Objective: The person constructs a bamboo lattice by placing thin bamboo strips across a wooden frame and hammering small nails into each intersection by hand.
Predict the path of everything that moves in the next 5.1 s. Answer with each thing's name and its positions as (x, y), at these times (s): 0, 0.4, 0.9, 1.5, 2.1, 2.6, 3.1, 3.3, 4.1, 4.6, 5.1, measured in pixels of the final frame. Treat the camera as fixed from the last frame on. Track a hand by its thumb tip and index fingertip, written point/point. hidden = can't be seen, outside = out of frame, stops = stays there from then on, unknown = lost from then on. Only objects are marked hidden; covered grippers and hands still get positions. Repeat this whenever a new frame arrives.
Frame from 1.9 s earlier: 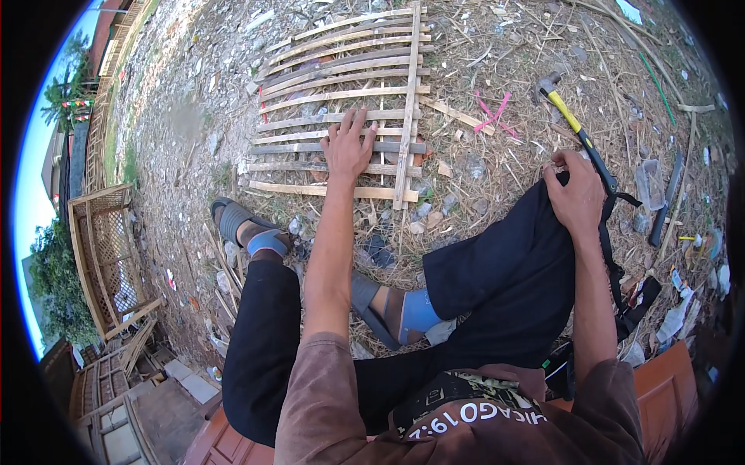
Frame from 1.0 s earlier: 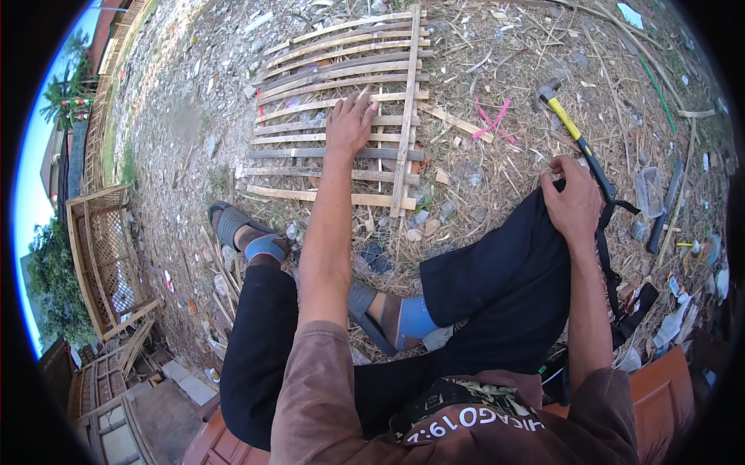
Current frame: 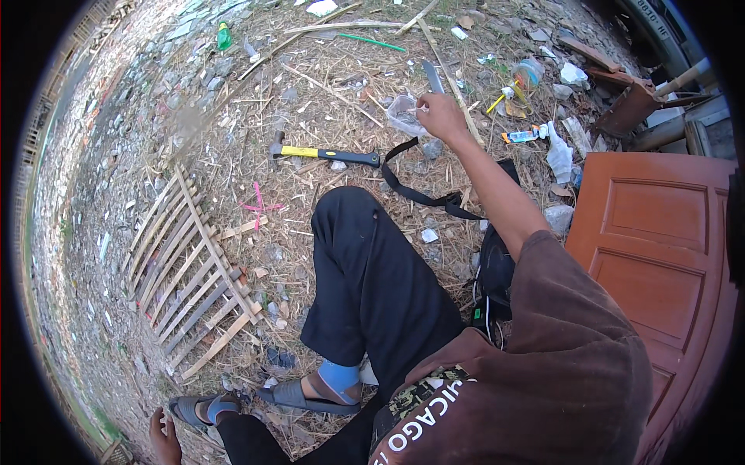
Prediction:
claw hammer with yellow and black handle: (322, 153) (322, 153) (322, 153) (322, 153) (322, 153) (322, 153) (322, 153) (322, 153) (317, 146) (255, 235) (266, 243)
small metal nail: hidden hidden hidden (422, 116) (324, 220) (308, 292) (222, 261) (221, 264) (222, 262) stops
left hand: (169, 417)/(159, 404) (228, 434)/(220, 425) (228, 438)/(221, 432) (229, 442)/(222, 433) (232, 355)/(219, 332) (305, 301)/(296, 285) (221, 264)/(219, 260) (220, 265)/(218, 262) (220, 265)/(217, 262) (223, 262)/(220, 260) (224, 259)/(223, 258)
right hand: (420, 114)/(420, 109) (426, 121)/(428, 116) (425, 120)/(424, 118) (426, 117)/(423, 113) (339, 215)/(337, 216) (318, 292)/(313, 283) (458, 116)/(460, 104) (440, 120)/(442, 107) (330, 156)/(338, 146) (272, 247)/(282, 242) (286, 262)/(291, 256)

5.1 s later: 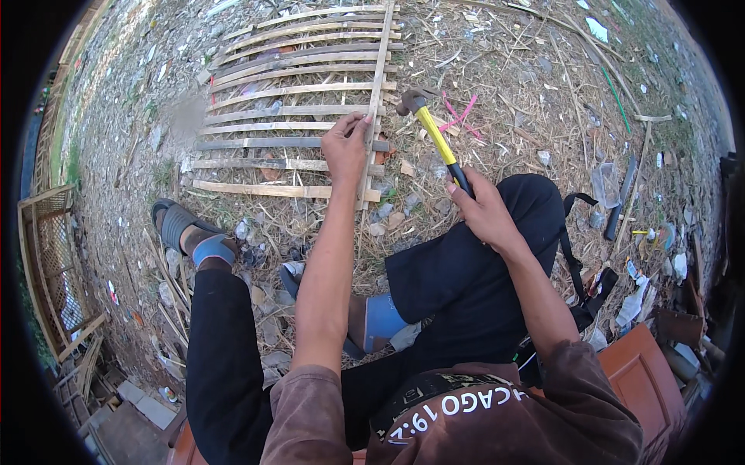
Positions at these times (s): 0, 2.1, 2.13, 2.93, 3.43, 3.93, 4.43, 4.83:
claw hammer with yellow and black handle: (445, 152) (411, 118) (411, 110) (409, 95) (417, 119) (420, 120) (413, 143) (412, 118)
left hand: (367, 118)/(364, 115) (374, 122)/(368, 121) (373, 123)/(366, 121) (374, 123)/(370, 120) (374, 122)/(368, 121) (380, 121)/(372, 118) (377, 122)/(368, 119) (380, 144)/(344, 120)
right hand: (448, 187)/(451, 185) (422, 160)/(432, 157) (420, 155)/(429, 152) (418, 139)/(434, 140) (425, 158)/(441, 157) (423, 162)/(436, 160) (424, 173)/(436, 169) (419, 159)/(436, 156)

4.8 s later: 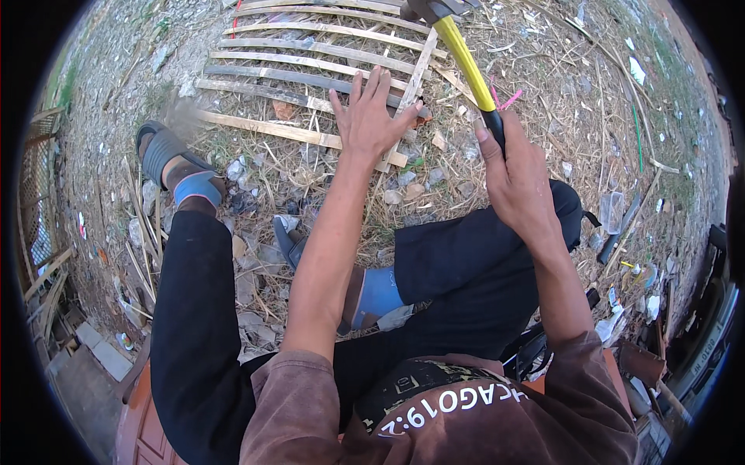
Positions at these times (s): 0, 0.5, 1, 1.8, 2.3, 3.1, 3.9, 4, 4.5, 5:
claw hammer with yellow and black handle: (480, 91) (471, 105) (490, 89) (564, 41) (482, 101) (496, 91) (481, 97) (459, 113) (575, 115) (554, 105)
left hand: (417, 109)/(383, 74) (423, 113)/(381, 70) (416, 110)/(380, 71) (414, 109)/(377, 71) (426, 108)/(388, 68) (425, 110)/(387, 70) (418, 110)/(384, 71) (413, 108)/(380, 70) (397, 107)/(375, 84) (389, 97)/(378, 87)
right hand: (474, 134)/(490, 136) (476, 139)/(488, 140) (481, 129)/(492, 129) (520, 78)/(518, 96) (483, 132)/(491, 135) (491, 115)/(497, 122) (480, 124)/(487, 126) (473, 134)/(481, 136) (568, 136)/(566, 146) (551, 132)/(552, 135)

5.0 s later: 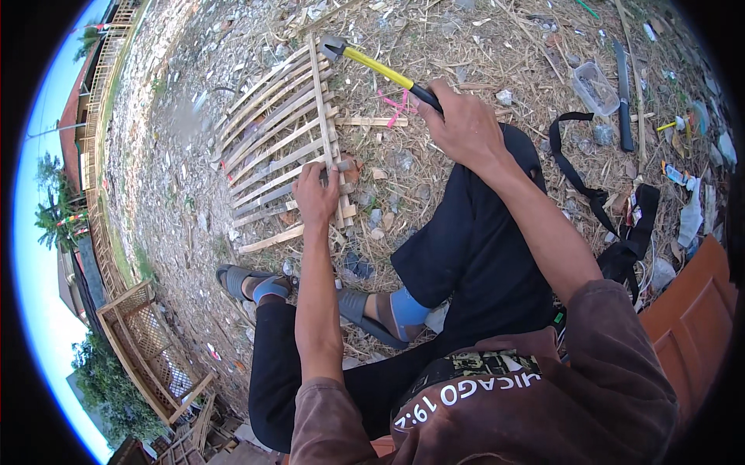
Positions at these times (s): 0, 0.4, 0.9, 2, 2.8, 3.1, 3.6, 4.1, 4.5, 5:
claw hammer with yellow and black handle: (404, 81) (422, 71) (592, 133) (582, 154) (578, 155) (575, 154) stops
left hand: (334, 169)/(326, 166) (340, 171)/(323, 162) (330, 167)/(318, 158) (323, 180)/(309, 180) (317, 186)/(315, 194) (316, 189)/(315, 196) (317, 199)/(313, 201) (316, 207)/(309, 199) (311, 201)/(301, 191) (315, 163)/(308, 159)
right hand: (420, 105)/(435, 99) (438, 96)/(448, 94) (590, 155)/(594, 154) (579, 179)/(582, 184) (574, 180)/(578, 187) (570, 180)/(576, 188) (571, 182)/(575, 189) (570, 181)/(574, 190) (572, 183)/(576, 188) (578, 189)/(587, 176)

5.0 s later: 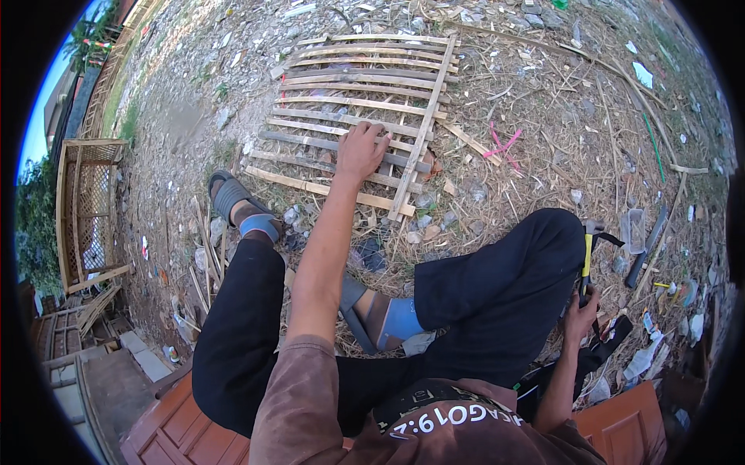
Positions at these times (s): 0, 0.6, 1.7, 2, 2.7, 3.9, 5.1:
small metal nail: hidden hidden hidden hidden (632, 226) (507, 279) (484, 256)
left hand: (389, 137)/(382, 129) (384, 141)/(371, 124) (232, 167)/(229, 164) (239, 161)/(238, 156) (433, 187)/(439, 175) (494, 282)/(511, 274) (476, 255)/(486, 252)
right hand: (577, 293)/(588, 287) (556, 264)/(577, 244) (622, 234)/(623, 232) (625, 237)/(628, 236) (632, 228)/(632, 227) (512, 286)/(515, 276) (574, 232)/(590, 228)

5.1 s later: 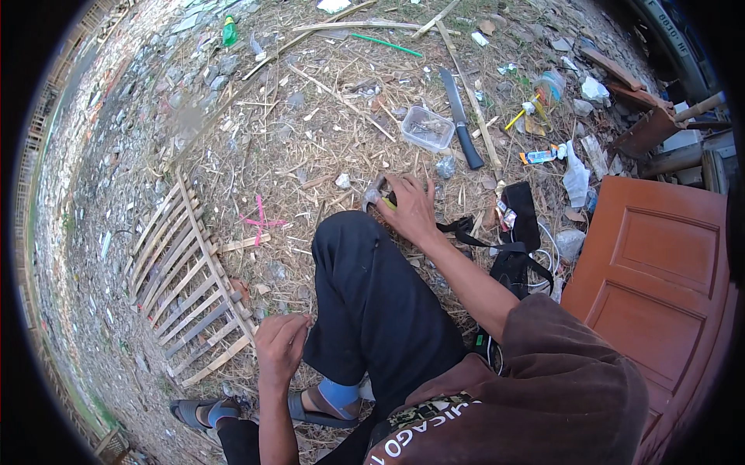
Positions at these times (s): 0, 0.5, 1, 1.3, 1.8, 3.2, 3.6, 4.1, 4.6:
claw hammer with yellow and black handle: (409, 222) (409, 222) (409, 222) (409, 222) (417, 225) (298, 244) (295, 250) stops
small metal nail: (310, 320) (311, 318) (309, 316) (280, 313) (220, 313) (221, 258) stops
black bag strap: (448, 228) (408, 212) (406, 206) (405, 204) (424, 190) stops
left hand: (305, 324)/(305, 319) (304, 323)/(302, 319) (303, 322)/(301, 317) (276, 317)/(271, 312) (220, 316)/(217, 311) (221, 262)/(220, 259) stops
right hand: (380, 200)/(392, 177) (394, 179)/(401, 156) (403, 200)/(409, 178) (414, 237)/(416, 212) (440, 236)/(450, 207) (346, 249)/(358, 251) stops

